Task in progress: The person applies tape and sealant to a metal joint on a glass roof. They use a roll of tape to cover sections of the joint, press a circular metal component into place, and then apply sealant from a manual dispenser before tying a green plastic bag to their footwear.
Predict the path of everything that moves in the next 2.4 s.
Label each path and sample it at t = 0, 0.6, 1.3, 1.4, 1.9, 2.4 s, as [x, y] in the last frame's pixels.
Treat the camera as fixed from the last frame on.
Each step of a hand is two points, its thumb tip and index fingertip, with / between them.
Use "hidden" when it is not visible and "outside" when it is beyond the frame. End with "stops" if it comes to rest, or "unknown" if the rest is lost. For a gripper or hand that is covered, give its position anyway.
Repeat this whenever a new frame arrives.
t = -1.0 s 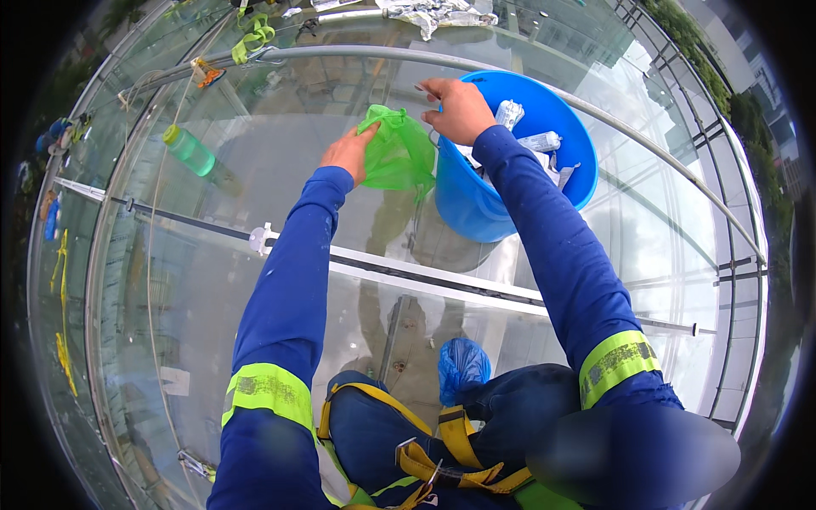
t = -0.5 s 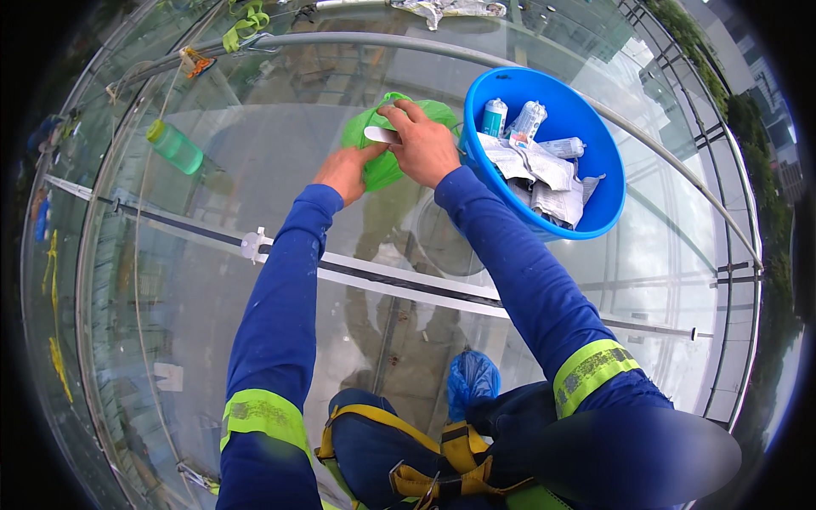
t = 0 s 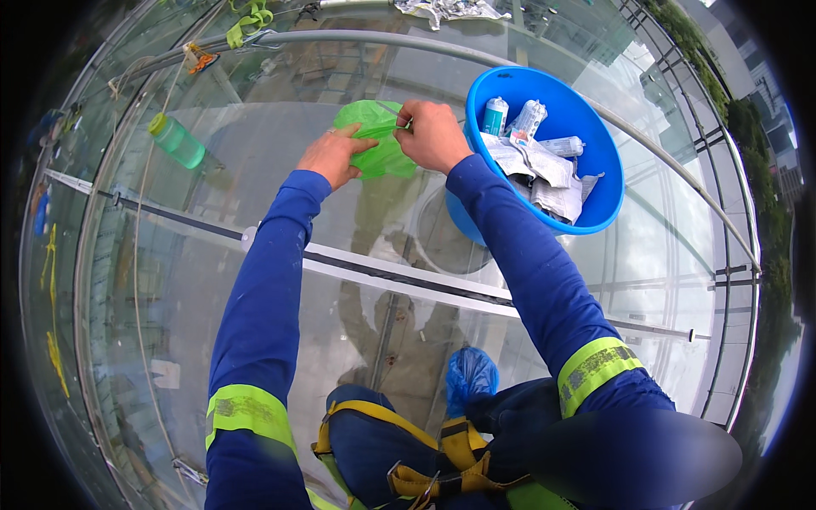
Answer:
green plastic bag: [379, 138] [391, 106] [405, 142] [399, 139] [416, 140] [371, 168]
small shiny silver piece: hidden hidden [381, 165] [375, 161] [386, 171] [328, 187]
left hand: [353, 173]/[381, 149] [418, 148]/[424, 132] [401, 127]/[399, 137] [394, 121]/[393, 130] [403, 137]/[405, 146] [332, 140]/[345, 148]
right hand: [403, 132]/[403, 129] [404, 138]/[409, 131] [408, 141]/[407, 145] [408, 151]/[405, 157] [418, 167]/[428, 148] [408, 154]/[414, 146]

